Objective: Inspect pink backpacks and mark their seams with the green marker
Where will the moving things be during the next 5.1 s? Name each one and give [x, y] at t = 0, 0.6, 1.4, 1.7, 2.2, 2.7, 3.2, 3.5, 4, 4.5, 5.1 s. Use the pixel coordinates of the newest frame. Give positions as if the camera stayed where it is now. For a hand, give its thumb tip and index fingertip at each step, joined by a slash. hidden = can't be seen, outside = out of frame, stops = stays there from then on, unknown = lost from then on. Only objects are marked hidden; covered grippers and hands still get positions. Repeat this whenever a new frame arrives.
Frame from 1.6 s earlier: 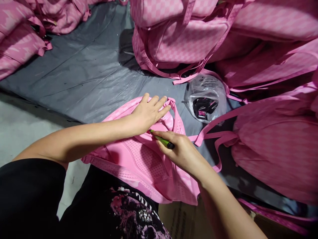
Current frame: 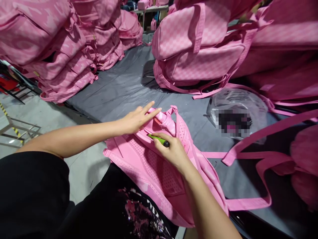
green marker: [159, 140] [156, 134] [153, 132] [155, 133] [155, 133] [153, 131] [153, 131] [179, 124] hidden hidden hidden
pink backpack: [159, 166] [158, 162] [155, 157] [155, 156] [154, 156] [153, 156] [153, 156] [150, 150] [154, 154] [156, 156] [150, 161]
left hand: [141, 123]/[160, 109] [141, 122]/[157, 105] [141, 122]/[157, 106] [140, 121]/[157, 106] [141, 121]/[157, 106] [141, 121]/[157, 106] [140, 121]/[156, 106] [141, 119]/[157, 106] [142, 122]/[155, 107] [143, 121]/[155, 106] [167, 128]/[168, 121]
right hand: [154, 139]/[150, 135] [151, 134]/[147, 128] [149, 133]/[145, 128] [148, 130]/[147, 127] [148, 130]/[146, 127] [146, 129]/[146, 126] [146, 128]/[145, 126] [179, 121]/[172, 122] [226, 124]/[232, 128] [223, 132]/[230, 132] [187, 144]/[169, 132]

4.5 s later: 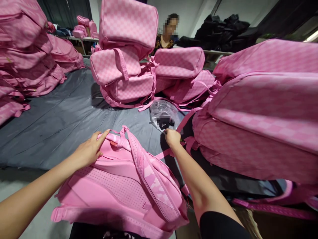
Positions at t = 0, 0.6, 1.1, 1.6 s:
pink backpack: [122, 186] [110, 212] [104, 216] [113, 193]
small black tag: hidden [117, 160] [113, 161] [110, 160]
left hand: [99, 152]/[108, 132] [117, 164]/[119, 153] [96, 176]/[91, 159] [93, 171]/[83, 153]
right hand: [162, 135]/[166, 134] [138, 172]/[119, 170] [122, 162]/[119, 164] [119, 159]/[114, 162]

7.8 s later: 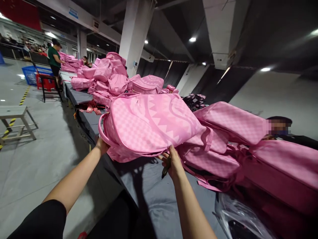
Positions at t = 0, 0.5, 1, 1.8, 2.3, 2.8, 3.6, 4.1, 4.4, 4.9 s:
green marker: [166, 167] [174, 232] hidden hidden hidden hidden hidden outside outside outside
pink backpack: [149, 126] [147, 163] outside outside outside outside [171, 235] [174, 220] [166, 214] [167, 210]
left hand: [110, 128]/[114, 128] [111, 145]/[120, 149] outside outside outside outside [198, 217]/[194, 201] outside/[199, 232] [193, 231]/[189, 208] [194, 234]/[188, 225]
right hand: [168, 143]/[165, 144] [166, 194]/[174, 187] outside outside unknown

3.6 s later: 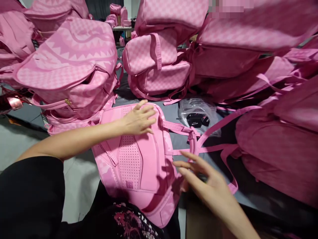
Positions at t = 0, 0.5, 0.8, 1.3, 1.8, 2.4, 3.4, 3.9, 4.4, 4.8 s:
green marker: hidden [169, 152] [179, 147] [184, 149] [181, 150] [178, 152] [205, 176] [192, 179] [158, 182] [173, 169]
pink backpack: [139, 159] [136, 150] [135, 148] [134, 145] [134, 144] [134, 147] [140, 188] [134, 181] [146, 179] [150, 175]
left hand: [155, 133]/[151, 123] [157, 151]/[157, 143] [156, 143]/[152, 130] [157, 145]/[152, 143] [157, 143]/[153, 143] [157, 144]/[152, 142] [155, 169]/[148, 166] [150, 160]/[151, 155] [152, 140]/[169, 121] [155, 144]/[176, 128]
right hand: [175, 163]/[177, 150] [166, 150]/[164, 142] [179, 143]/[175, 136] [170, 142]/[172, 144] [166, 144]/[168, 146] [164, 146]/[167, 146] [186, 166]/[187, 166] [171, 172]/[172, 169] [151, 167]/[147, 159] [163, 166]/[165, 152]

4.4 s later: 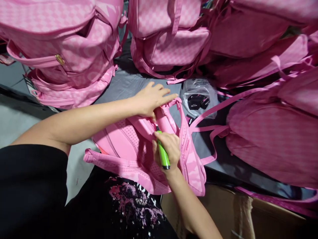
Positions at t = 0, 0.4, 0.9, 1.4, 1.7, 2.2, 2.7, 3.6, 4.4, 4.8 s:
green marker: [162, 150] [176, 140] [173, 128] [174, 132] [176, 130] [177, 131] [169, 128] [155, 134] [144, 129] [143, 125]
pink backpack: [147, 149] [151, 146] [152, 143] [149, 141] [149, 139] [151, 140] [150, 142] [153, 146] stops
left hand: [157, 115]/[178, 96] [158, 119]/[184, 103] [160, 115]/[177, 101] [166, 116]/[187, 107] [162, 113]/[186, 102] [157, 114]/[176, 98] [158, 112]/[174, 98] [135, 115]/[162, 98] [130, 112]/[151, 91] [126, 111]/[145, 89]
right hand: [155, 138]/[155, 130] [166, 137]/[170, 125] [164, 128]/[159, 126] [167, 130]/[161, 126] [170, 130]/[163, 125] [170, 130]/[163, 125] [162, 127]/[157, 122] [150, 132]/[145, 127] [141, 128]/[136, 122] [139, 125]/[135, 118]

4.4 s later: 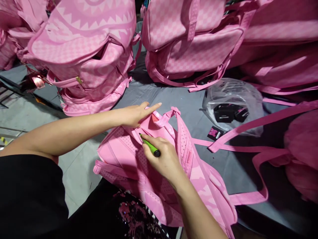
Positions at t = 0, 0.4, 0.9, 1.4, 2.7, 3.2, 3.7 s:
green marker: [151, 146] [150, 141] [147, 139] [145, 138] [223, 132] [219, 129] [241, 131]
pink backpack: [161, 169] [161, 169] [162, 169] [161, 165] [154, 161] stops
small black and pink tag: [214, 133] [214, 133] [214, 133] [214, 133] [217, 132] [216, 131] [224, 129]
left hand: [138, 124]/[161, 103] [134, 124]/[154, 101] [135, 122]/[153, 101] [135, 122]/[153, 102] [137, 122]/[152, 104] stops
right hand: [146, 145]/[142, 137] [145, 141]/[141, 132] [143, 138]/[138, 129] [141, 136]/[137, 129] [215, 131]/[222, 133] [214, 131]/[221, 132] [222, 129]/[227, 132]

